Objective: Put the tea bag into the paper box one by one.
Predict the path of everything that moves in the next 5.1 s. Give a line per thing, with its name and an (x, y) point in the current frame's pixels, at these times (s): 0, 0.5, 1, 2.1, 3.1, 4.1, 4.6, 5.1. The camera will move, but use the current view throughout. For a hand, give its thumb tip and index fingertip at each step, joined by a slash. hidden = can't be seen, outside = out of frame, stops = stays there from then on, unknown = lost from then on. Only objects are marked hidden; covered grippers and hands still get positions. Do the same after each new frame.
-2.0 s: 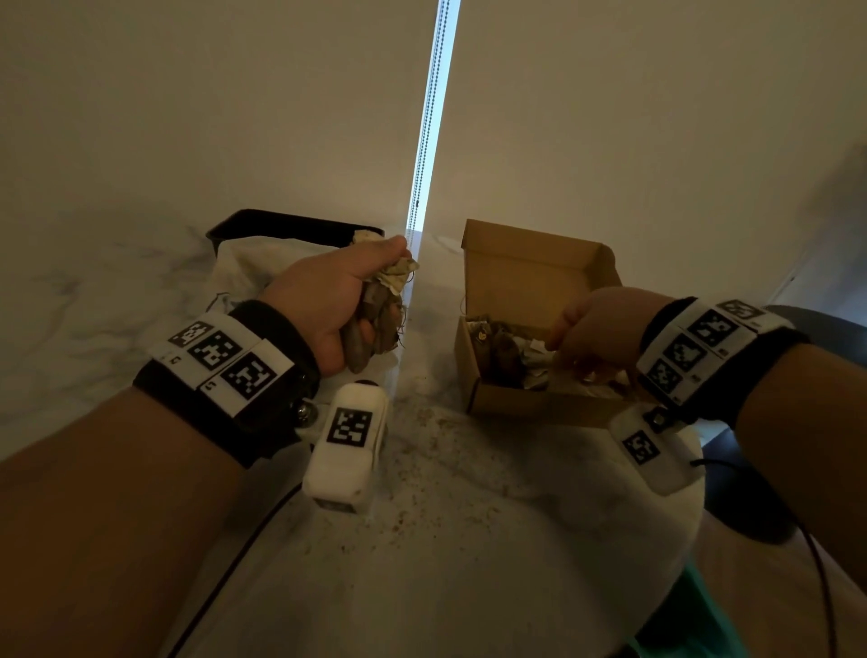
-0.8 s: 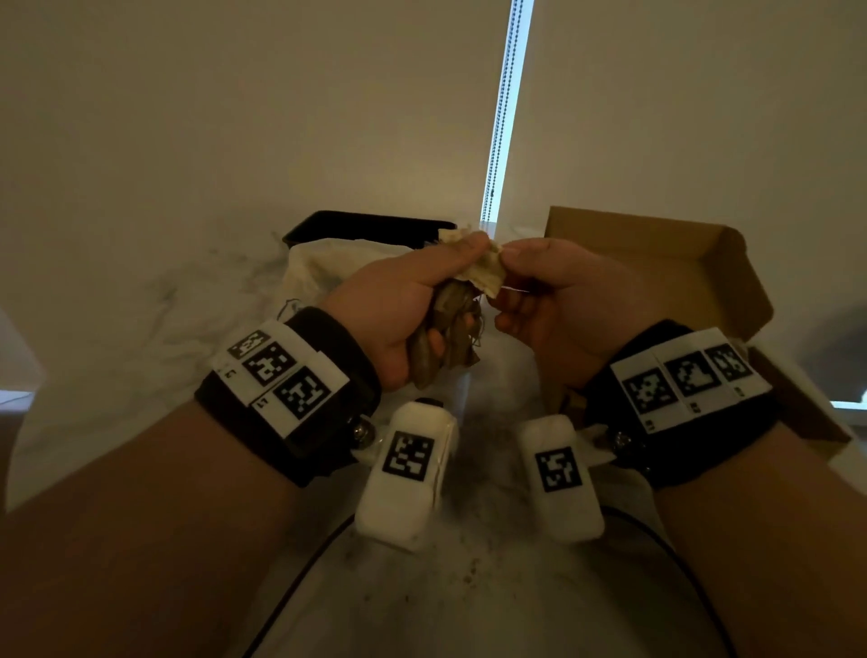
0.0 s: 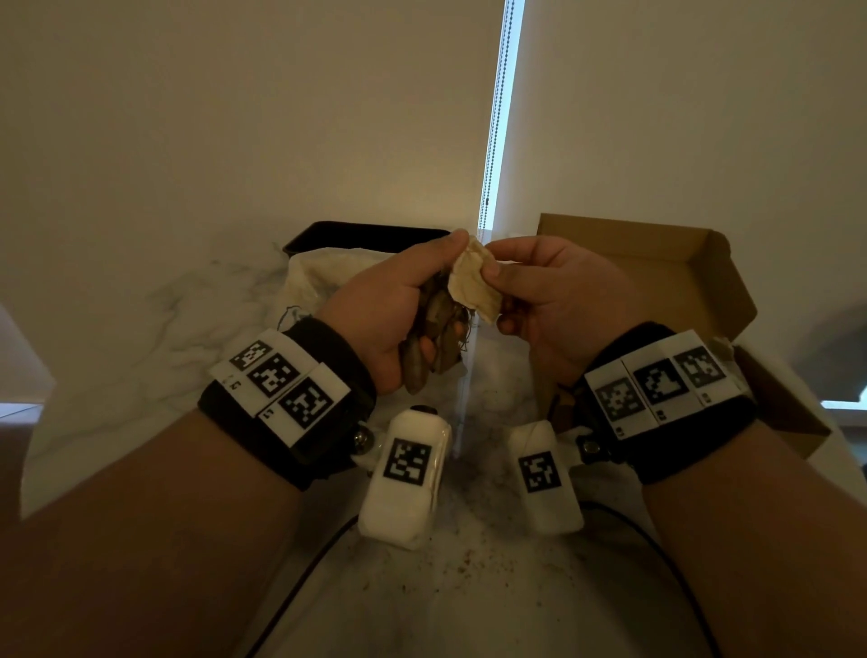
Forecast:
pale tea bag: (474, 281) (465, 272) (480, 272) (648, 390) hidden hidden hidden hidden
pale tea bag: hidden (435, 237) (441, 245) (450, 264) (481, 267) (484, 269) (493, 269) (636, 309)
left hand: (464, 236)/(486, 280) (436, 233)/(455, 268) (460, 244)/(476, 270) (447, 244)/(447, 288) (455, 233)/(475, 273) (468, 263)/(466, 293) (467, 253)/(471, 286) (458, 242)/(468, 274)
right hand: (485, 262)/(476, 257) (478, 281)/(488, 243) (492, 268)/(500, 234) (669, 390)/(645, 378) (487, 270)/(489, 271) (501, 279)/(497, 259) (509, 281)/(505, 253) (659, 313)/(634, 289)

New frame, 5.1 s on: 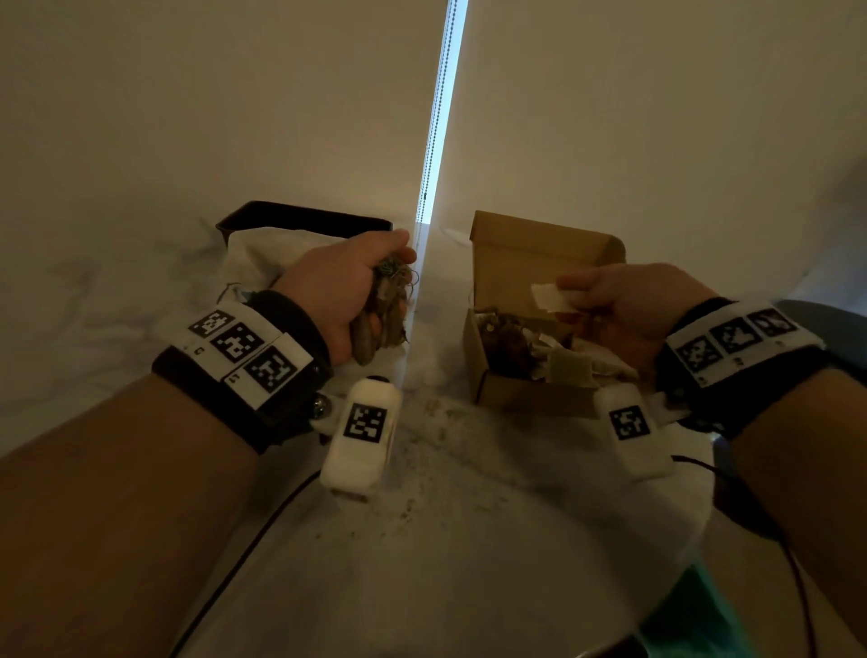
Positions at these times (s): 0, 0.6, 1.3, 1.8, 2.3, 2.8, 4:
bunch of tea bags: (383, 309) (382, 311) (381, 280) (372, 286) (375, 283) (358, 276) (376, 316)
brown tea bag: hidden hidden hidden hidden (397, 271) (419, 271) (432, 259)
left hand: (406, 229)/(414, 260) (403, 236)/(415, 264) (376, 191)/(424, 238) (376, 232)/(391, 236) (386, 236)/(395, 239) (359, 226)/(373, 226) (415, 262)/(421, 275)
right hand: (571, 301)/(553, 281) (567, 317)/(565, 314) (458, 222)/(455, 235) (416, 252)/(420, 260) (384, 289)/(407, 282) (417, 269)/(429, 274) (435, 241)/(415, 249)

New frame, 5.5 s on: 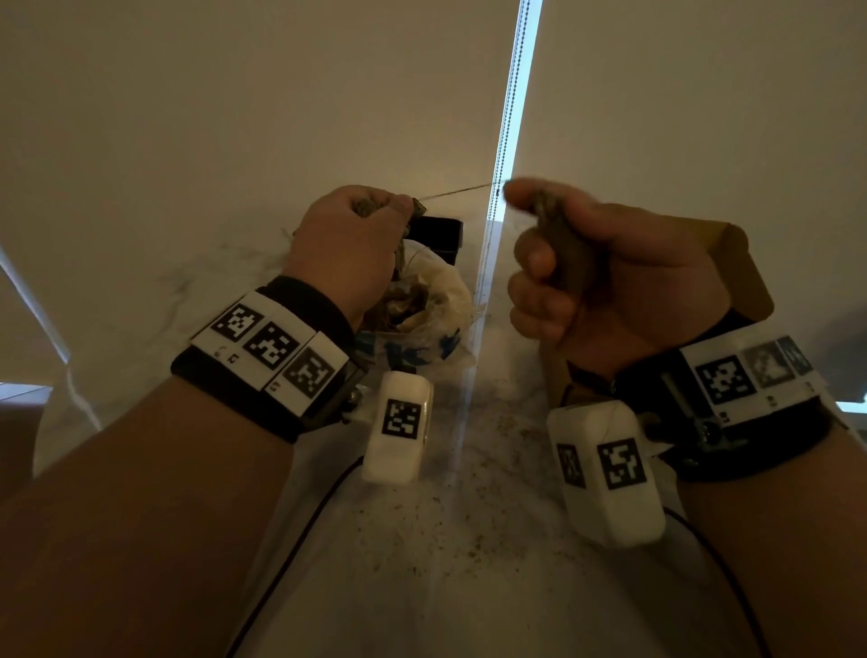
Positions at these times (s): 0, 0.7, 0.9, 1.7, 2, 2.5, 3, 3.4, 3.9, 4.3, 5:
bunch of tea bags: (383, 244) (451, 306) (448, 299) (447, 310) (445, 309) (444, 300) (445, 303) (438, 278) (438, 293) (427, 290) (404, 290)
brown tea bag: (568, 250) (535, 268) (516, 270) (508, 293) (595, 266) (593, 348) (584, 355) hidden hidden hidden hidden
brown tea bag: hidden hidden hidden hidden hidden hidden hidden hidden (458, 272) (480, 278) (557, 258)
left hand: (403, 190)/(412, 207) (505, 255)/(509, 266) (491, 227)/(493, 242) (498, 241)/(502, 251) (487, 225)/(489, 250) (478, 233)/(474, 259) (478, 219)/(478, 264) (439, 200)/(475, 227) (445, 231)/(468, 227) (427, 229)/(451, 223) (420, 210)/(425, 228)
right hand: (564, 204)/(500, 199) (525, 239)/(518, 219) (514, 236)/(499, 220) (510, 263)/(501, 241) (605, 239)/(597, 226) (582, 326)/(566, 325) (587, 327)/(565, 317) (489, 219)/(495, 226) (455, 265)/(463, 279) (485, 268)/(475, 266) (542, 212)/(528, 225)

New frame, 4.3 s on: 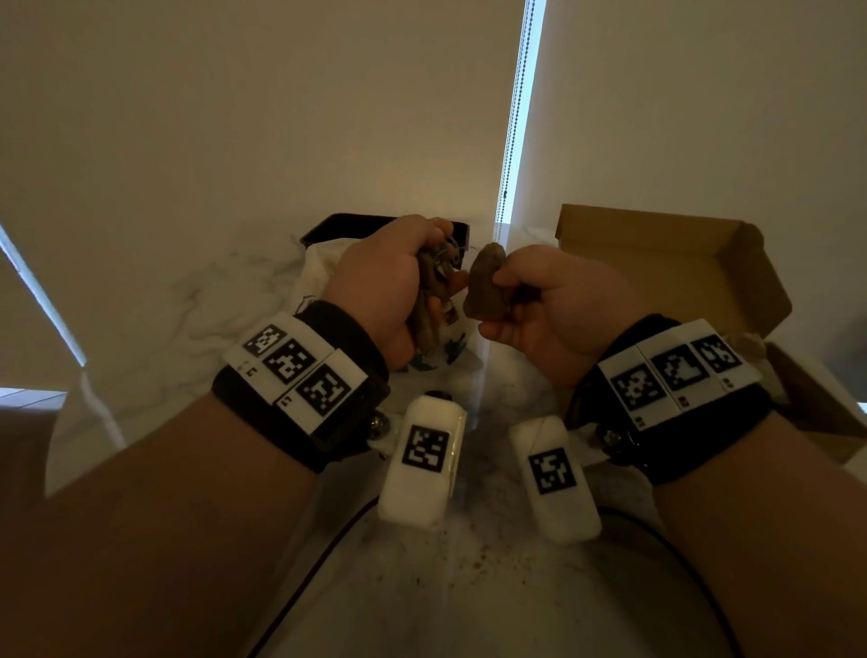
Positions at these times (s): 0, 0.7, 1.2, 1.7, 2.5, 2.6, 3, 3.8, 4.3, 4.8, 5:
bunch of tea bags: (432, 296) (409, 296) (429, 325) (432, 333) (416, 277) (423, 283) (417, 281) (448, 298) (442, 307) (437, 320) (437, 318)
brown tea bag: (485, 284) (563, 262) (576, 252) (584, 239) (599, 244) (601, 237) (577, 218) (512, 280) (499, 287) (514, 280) (510, 278)
left hand: (431, 235)/(456, 228) (424, 216)/(429, 234) (475, 252)/(487, 253) (513, 292)/(513, 290) (458, 229)/(456, 247) (468, 239)/(462, 259) (458, 241)/(463, 253) (492, 235)/(494, 247) (488, 240)/(486, 252) (488, 271)/(491, 282) (482, 262)/(485, 277)
right hand: (491, 273)/(480, 271) (547, 215)/(532, 229) (570, 197)/(546, 207) (585, 177)/(542, 178) (614, 172)/(549, 161) (621, 191)/(557, 151) (586, 190)/(568, 156) (511, 245)/(498, 232) (503, 259)/(494, 236) (515, 251)/(508, 228) (514, 249)/(508, 231)

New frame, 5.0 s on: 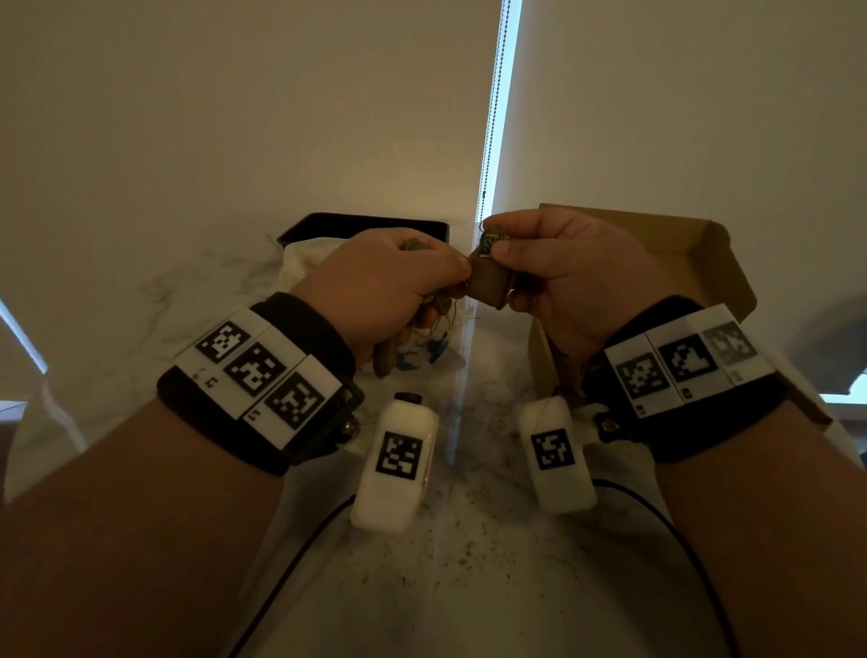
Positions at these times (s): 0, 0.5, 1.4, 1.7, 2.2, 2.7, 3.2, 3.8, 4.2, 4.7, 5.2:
bunch of tea bags: (417, 316) (411, 310) (432, 302) (426, 286) (427, 283) (422, 304) (419, 298) (404, 296) (419, 324) (397, 278) (404, 285)
brown tea bag: (489, 275) (550, 263) (582, 336) hidden hidden hidden hidden hidden hidden hidden hidden
brown tea bag: hidden hidden hidden hidden hidden (448, 266) (476, 248) (520, 222) (519, 216) (479, 302) (541, 232)
left hand: (461, 259)/(465, 274) (469, 246)/(466, 272) (464, 203)/(481, 255) (439, 190)/(469, 233) (426, 211)/(471, 247) (440, 194)/(475, 244) (431, 205)/(465, 251) (426, 217)/(429, 244) (478, 258)/(483, 255) (413, 202)/(423, 207) (439, 244)/(444, 253)
right hand: (493, 246)/(486, 228) (568, 237)/(563, 221) (612, 318)/(577, 312) (521, 226)/(515, 215) (487, 232)/(480, 224) (441, 273)/(439, 246) (486, 242)/(477, 241) (536, 205)/(510, 195) (524, 198)/(527, 185) (472, 288)/(430, 262) (544, 194)/(496, 181)

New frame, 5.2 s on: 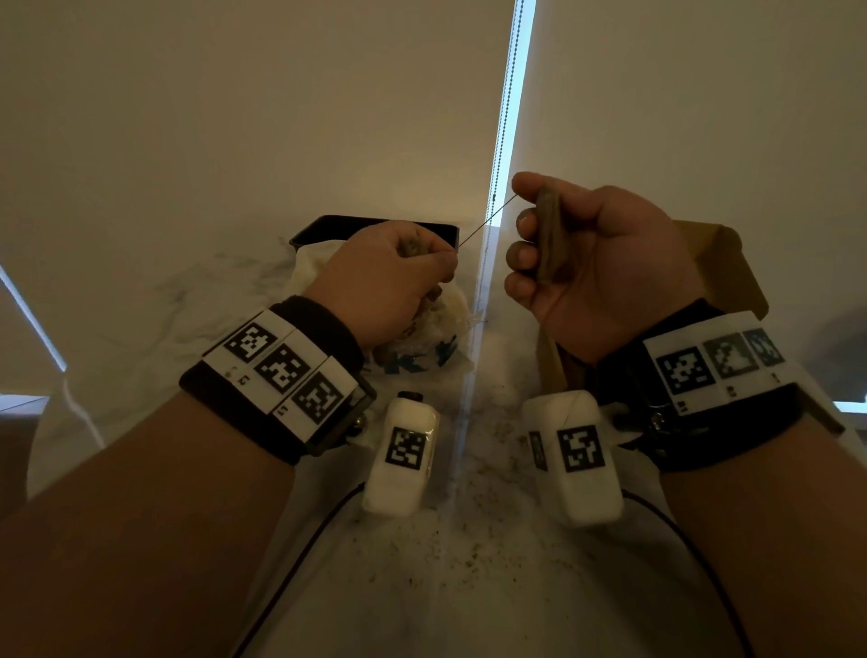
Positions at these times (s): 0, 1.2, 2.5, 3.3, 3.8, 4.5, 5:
bunch of tea bags: (415, 288) (434, 311) (434, 313) (434, 308) (422, 285) (427, 301) (410, 300)
brown tea bag: (551, 237) (518, 290) (578, 278) (583, 362) hidden hidden hidden
brown tea bag: hidden hidden hidden hidden (450, 264) (459, 282) (497, 252)
left hand: (449, 248)/(454, 256) (497, 267)/(504, 264) (468, 218)/(470, 259) (459, 206)/(468, 250) (410, 178)/(469, 237) (442, 204)/(476, 260) (430, 230)/(431, 243)
right hand: (554, 199)/(507, 186) (497, 257)/(480, 244) (580, 256)/(574, 238) (581, 350)/(560, 338) (467, 232)/(468, 238) (461, 283)/(462, 277) (520, 242)/(484, 229)

